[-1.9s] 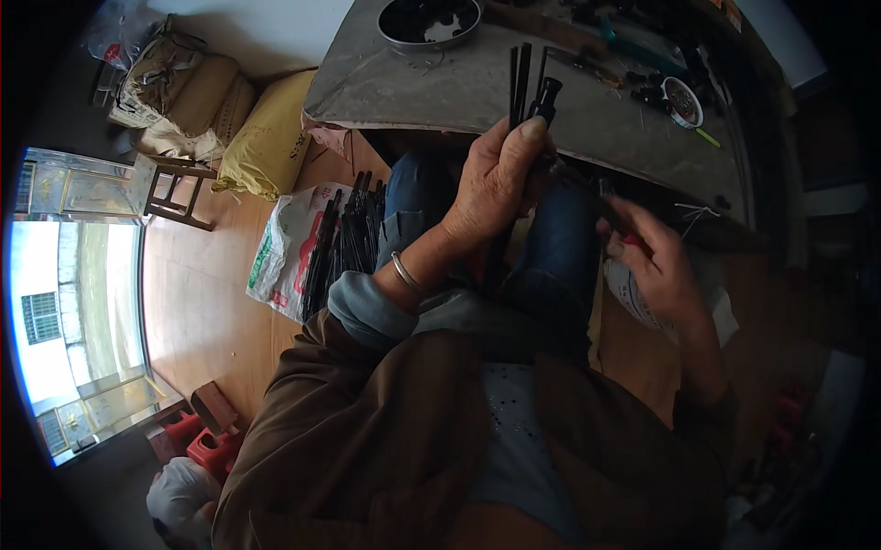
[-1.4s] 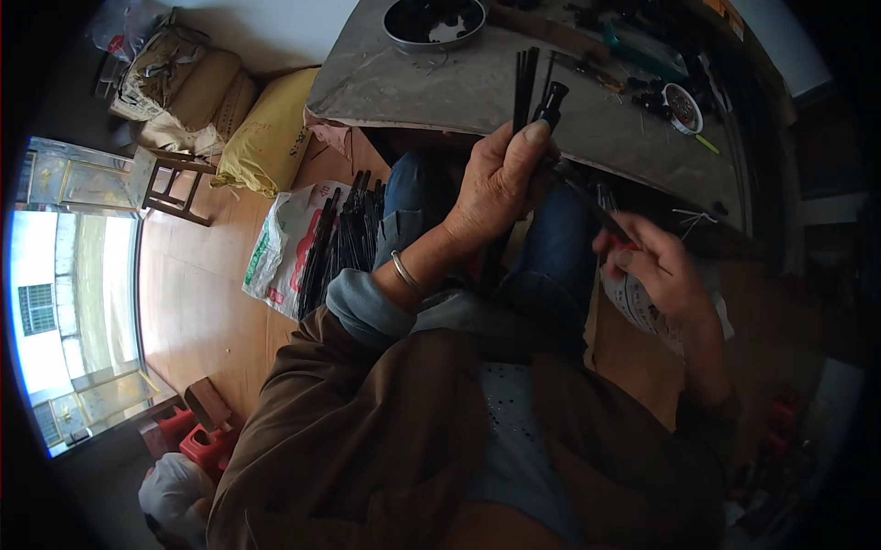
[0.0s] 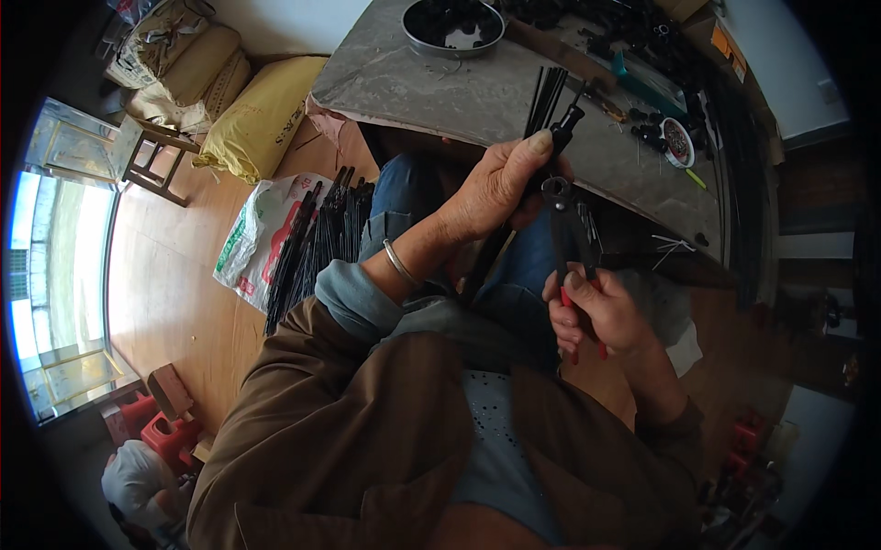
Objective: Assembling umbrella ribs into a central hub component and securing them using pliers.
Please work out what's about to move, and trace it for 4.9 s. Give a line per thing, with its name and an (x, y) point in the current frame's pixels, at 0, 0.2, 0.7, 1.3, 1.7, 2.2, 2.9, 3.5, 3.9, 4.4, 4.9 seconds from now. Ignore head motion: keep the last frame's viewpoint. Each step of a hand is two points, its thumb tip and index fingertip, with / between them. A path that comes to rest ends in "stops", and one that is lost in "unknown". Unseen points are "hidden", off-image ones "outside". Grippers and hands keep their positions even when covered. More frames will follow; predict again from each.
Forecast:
red-handled pliers: (573, 260) (567, 255) (674, 118) (690, 105) (671, 152) (577, 132) (554, 121) (543, 139) stops
bundle of black umbrella ribs: (520, 184) (521, 178) (501, 160) (505, 156) (518, 165) (502, 175) (475, 164) (477, 167) stops
left hand: (541, 130)/(563, 184) (541, 127)/(562, 178) (515, 104)/(533, 138) (514, 103)/(532, 141) (528, 122)/(551, 154) (514, 138)/(532, 164) (471, 115)/(509, 141) (471, 115)/(514, 123) (473, 117)/(514, 124) (475, 119)/(513, 123) (477, 119)/(526, 135)
right hand: (570, 272)/(550, 297) (561, 266)/(550, 304) (676, 138)/(684, 134) (685, 119)/(690, 126) (656, 129)/(646, 147) (541, 125)/(533, 143) (525, 114)/(517, 126) (513, 138)/(499, 152) (515, 137)/(499, 156) (520, 136)/(507, 157) (515, 138)/(510, 154)

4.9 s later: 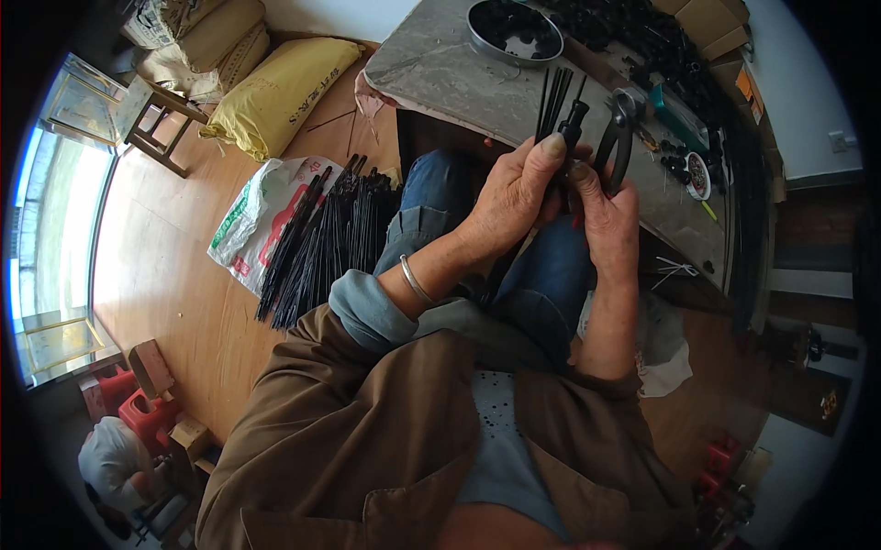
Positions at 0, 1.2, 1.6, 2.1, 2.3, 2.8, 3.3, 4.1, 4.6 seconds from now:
red-handled pliers: (611, 164) (602, 267) (628, 272) (608, 215) (628, 167) (645, 176) stops
bundle of black umbrella ribs: (540, 181) (542, 190) (554, 193) (556, 184) (528, 173) (462, 67) (621, 249) (551, 226) (568, 237)
left hand: (552, 133)/(581, 154) (550, 129)/(570, 185) (566, 133)/(581, 190) (580, 136)/(585, 174) (565, 128)/(552, 141) outside (637, 278)/(633, 240) (589, 204)/(571, 201) (616, 224)/(581, 230)
right hand: (579, 157)/(567, 170) (580, 271)/(573, 273) (610, 274)/(596, 275) (599, 233)/(606, 223) (610, 178)/(632, 172) (545, 277)/(534, 242) (621, 244)/(615, 240) (568, 214)/(564, 200) (577, 251)/(571, 245)

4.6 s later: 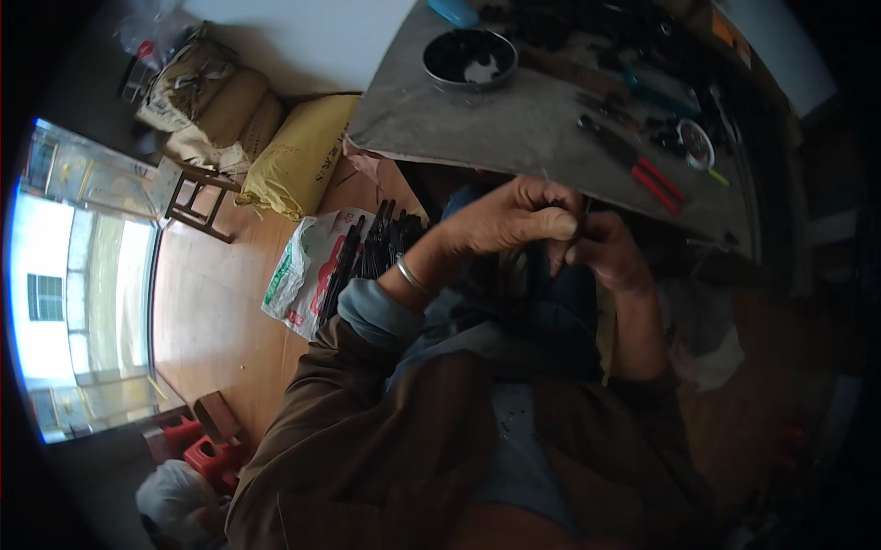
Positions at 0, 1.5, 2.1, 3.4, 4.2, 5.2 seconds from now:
bundle of black umbrella ribs: (544, 247) (545, 210) (527, 234) (519, 235) (531, 238) (538, 231)
left hand: (577, 224)/(552, 238) (541, 93)/(540, 87) (525, 145)/(548, 153) (521, 146)/(532, 160) (523, 152)/(544, 159) (550, 175)/(556, 157)
right hand: (562, 259)/(556, 254) (553, 191)/(550, 190) (531, 207)/(530, 207) unknown

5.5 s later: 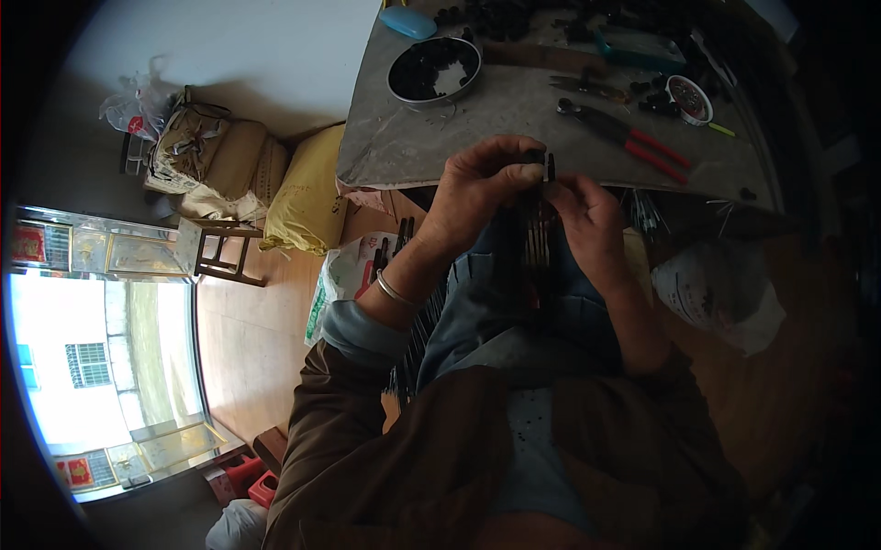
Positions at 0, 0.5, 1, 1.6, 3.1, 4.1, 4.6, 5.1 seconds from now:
red-handled pliers: (625, 136) (625, 136) (625, 136) (625, 136) (625, 136) (625, 136) (637, 114) (591, 195)
bundle of black umbrella ribs: (537, 231) (542, 244) (551, 257) (548, 248) (517, 245) (513, 241) (503, 230) (504, 231)
small black plastic hub: (533, 158) (544, 171) (557, 203) (536, 166) hidden hidden hidden hidden
left hand: (535, 175)/(541, 154) (541, 181)/(547, 156) (549, 203)/(568, 180) (553, 176)/(539, 155) (468, 163)/(517, 194) (466, 162)/(517, 198) (454, 156)/(522, 192) (458, 154)/(521, 188)
right hand: (548, 187)/(544, 191) (551, 192)/(547, 198) (552, 217)/(554, 217) (537, 188)/(547, 206) (518, 182)/(537, 173) (569, 165)/(577, 161) (632, 140)/(644, 138) (614, 201)/(626, 188)

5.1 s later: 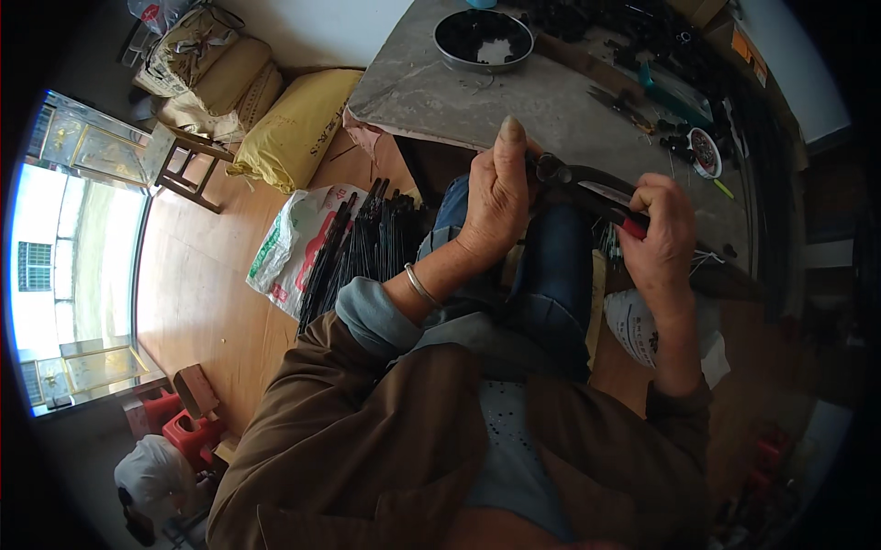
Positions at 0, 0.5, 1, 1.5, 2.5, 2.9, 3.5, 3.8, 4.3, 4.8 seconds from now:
red-handled pliers: (606, 201) (568, 250) (560, 257) (576, 266) (560, 277) (578, 244) (577, 261) (563, 264) (713, 138) (715, 125)
left hand: (507, 117)/(545, 173) (506, 116)/(542, 169) (516, 118)/(549, 172) (529, 132)/(553, 186) (514, 129)/(543, 187) (508, 127)/(539, 183) (522, 134)/(548, 190) (524, 135)/(550, 186) (514, 136)/(542, 186) (521, 137)/(547, 188)
right hand: (622, 214)/(642, 204) (565, 292)/(555, 261) (563, 277)/(556, 279) (584, 285)/(571, 281) (570, 286)/(549, 324) (573, 270)/(574, 250) (569, 276)/(549, 288) (555, 274)/(550, 313) (709, 147)/(716, 147) (709, 135)/(715, 136)

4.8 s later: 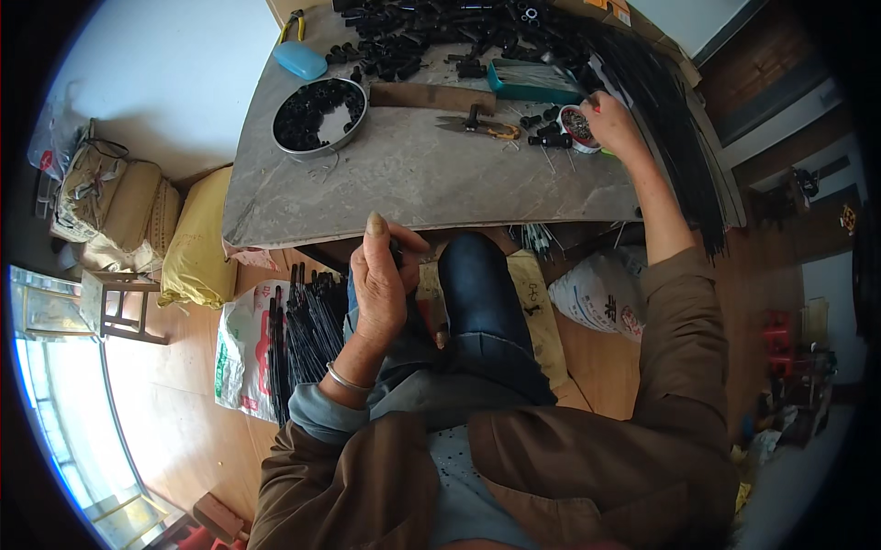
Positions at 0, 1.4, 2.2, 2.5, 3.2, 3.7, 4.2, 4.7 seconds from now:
red-handled pliers: (584, 91) (379, 214) (365, 233) (372, 240) (416, 333) (454, 320) (473, 310) (541, 168)
bundle of black umbrella ribs: (410, 286) (351, 304) (345, 304) (350, 303) (347, 306) (371, 302) (387, 298) (144, 330)
left hand: (371, 218)/(419, 250) (307, 283)/(346, 236) (301, 275)/(338, 239) (301, 271)/(343, 234) (293, 248)/(375, 270) (329, 237)/(393, 269) (349, 230)/(410, 265) (42, 296)/(60, 310)
right hand: (581, 104)/(588, 101) (351, 225)/(359, 239) (341, 253)/(343, 268) (337, 268)/(342, 258) (413, 356)/(399, 333) (446, 332)/(431, 320) (457, 332)/(456, 323) (529, 187)/(548, 161)

